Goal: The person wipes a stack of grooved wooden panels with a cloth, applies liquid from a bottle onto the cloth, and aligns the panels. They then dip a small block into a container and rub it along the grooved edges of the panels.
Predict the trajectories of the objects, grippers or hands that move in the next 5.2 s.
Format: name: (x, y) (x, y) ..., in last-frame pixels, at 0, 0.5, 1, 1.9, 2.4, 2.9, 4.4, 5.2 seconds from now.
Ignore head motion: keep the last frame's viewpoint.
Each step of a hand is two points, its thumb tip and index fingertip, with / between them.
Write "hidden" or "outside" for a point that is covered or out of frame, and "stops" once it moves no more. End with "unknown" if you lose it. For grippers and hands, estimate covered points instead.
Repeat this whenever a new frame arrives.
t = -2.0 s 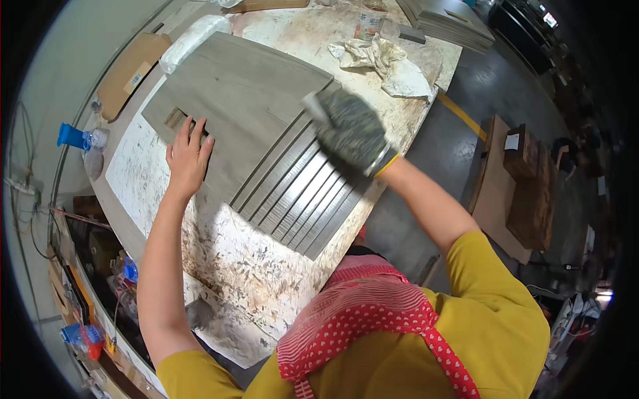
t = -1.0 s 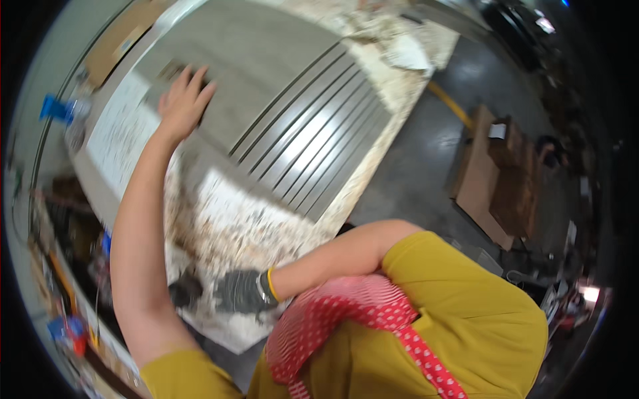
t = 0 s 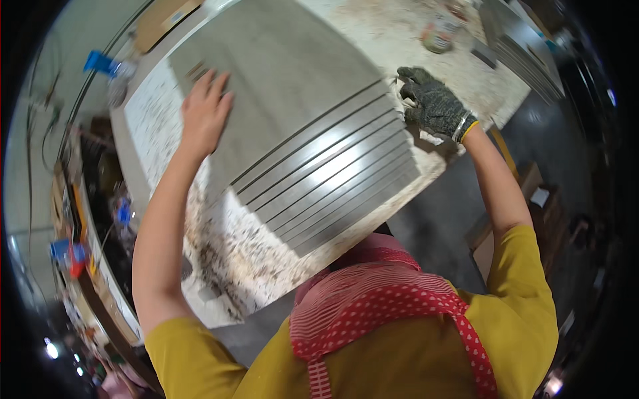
stained white cloth: (417, 118) (236, 141) (358, 75) (362, 97) (248, 203) (260, 230) (330, 159) (258, 234)
left hand: (228, 97)/(222, 76) (236, 97)/(233, 74) (237, 95)/(235, 73) (226, 100)/(226, 77) (236, 93)/(235, 71) stops
right hand: (410, 109)/(403, 89) (273, 179)/(252, 144) (364, 70)/(369, 50) (374, 118)/(363, 99) (242, 228)/(227, 209) (238, 258)/(236, 235) (323, 187)/(307, 156) (261, 258)/(254, 230)

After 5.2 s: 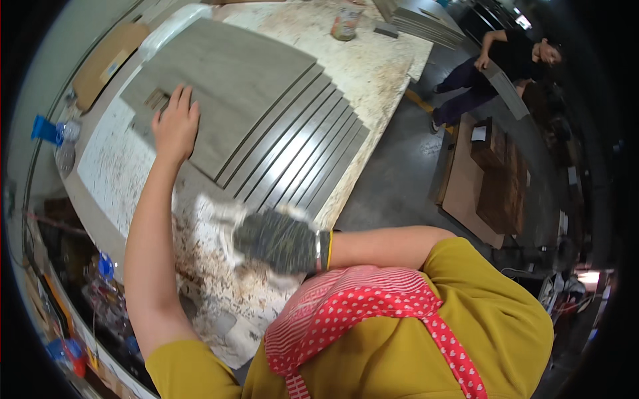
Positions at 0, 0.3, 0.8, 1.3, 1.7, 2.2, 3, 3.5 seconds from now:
stained white cloth: (250, 237) (282, 174) (337, 100) (361, 102) (284, 169) (250, 236) (269, 202) (315, 133)
right hand: (262, 257)/(244, 235) (290, 187)/(269, 165) (338, 106)/(325, 90) (364, 97)/(357, 88) (281, 193)/(271, 171) (288, 213)/(256, 211) (285, 211)/(270, 199) (331, 146)/(319, 129)

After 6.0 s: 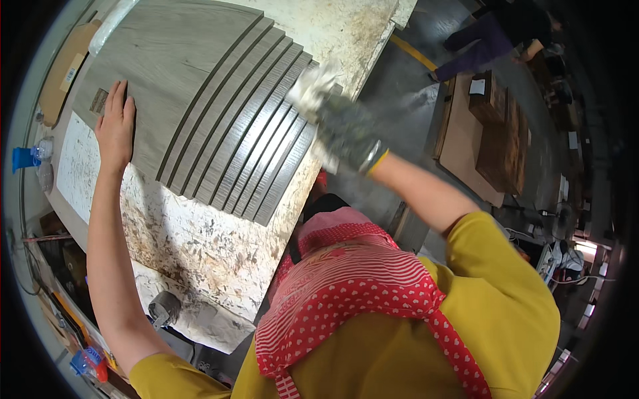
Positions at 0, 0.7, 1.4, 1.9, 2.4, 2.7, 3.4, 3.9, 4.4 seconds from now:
stained white cloth: (315, 100) (269, 173) (247, 217) (264, 188) (282, 155) (300, 127) (370, 83) (251, 190) (266, 231)
right hand: (317, 131)/(309, 109) (282, 198)/(262, 178) (321, 214)/(257, 208) (284, 209)/(265, 195) (284, 190)/(273, 165) (318, 109)/(301, 107) (364, 70)/(360, 62) (263, 205)/(250, 193) (275, 225)/(254, 209)

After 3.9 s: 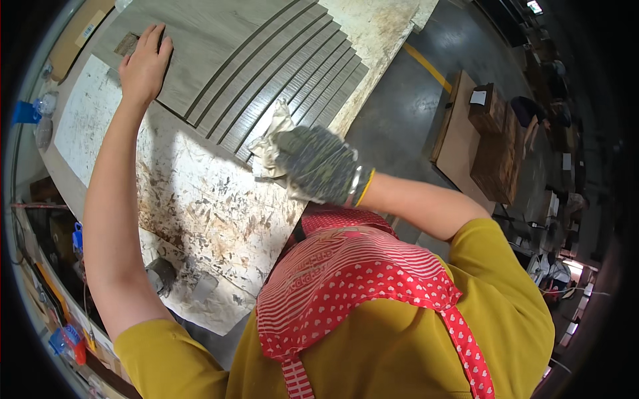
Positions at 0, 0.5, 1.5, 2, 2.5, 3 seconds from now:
stained white cloth: (276, 150) (283, 195) (293, 161) (311, 139) (355, 77) (378, 67)
right hand: (287, 166)/(274, 153) (294, 190)/(275, 171) (298, 181)/(282, 157) (321, 148)/(297, 143) (351, 86)/(348, 67) (392, 66)/(389, 51)

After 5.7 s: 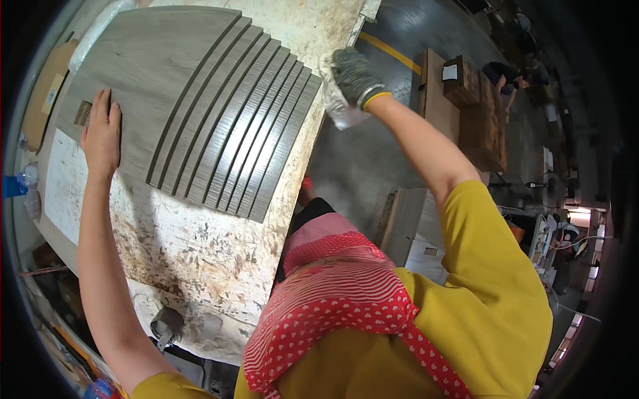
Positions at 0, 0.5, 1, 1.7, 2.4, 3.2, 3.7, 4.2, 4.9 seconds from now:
stained white cloth: (337, 92) (269, 202) (289, 201) (267, 253) (357, 78) (367, 29) (335, 40) (336, 35) (328, 36)
left hand: (114, 105)/(106, 90) (114, 106)/(106, 90) (115, 103)/(105, 87) (118, 104)/(108, 89) (318, 124)/(294, 88) (346, 1)/outside outside/(316, 1) outside outside
right hand: (332, 68)/(333, 60) (271, 192)/(259, 187) (287, 173)/(277, 184) (259, 239)/(255, 229) (388, 69)/(376, 58) (387, 28)/(374, 23) (343, 44)/(329, 37) (342, 19)/(331, 16) (331, 19)/(321, 8)

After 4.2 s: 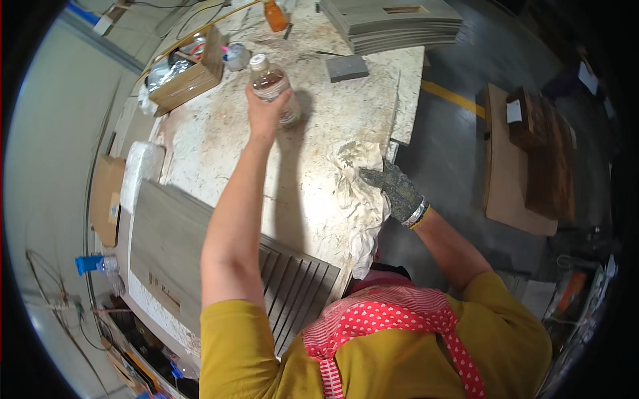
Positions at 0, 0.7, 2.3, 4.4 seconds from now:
stained white cloth: (359, 198) (343, 221) (365, 228) (307, 320)
labeled plastic bottle with white cap: (273, 92) (270, 174) (274, 123) hidden
left hand: (292, 93)/(252, 79) (279, 184)/(296, 156) (282, 128)/(253, 103) (202, 284)/(182, 262)
right hand: (364, 174)/(355, 161) (343, 202)/(335, 172) (377, 224)/(366, 204) (310, 334)/(297, 326)

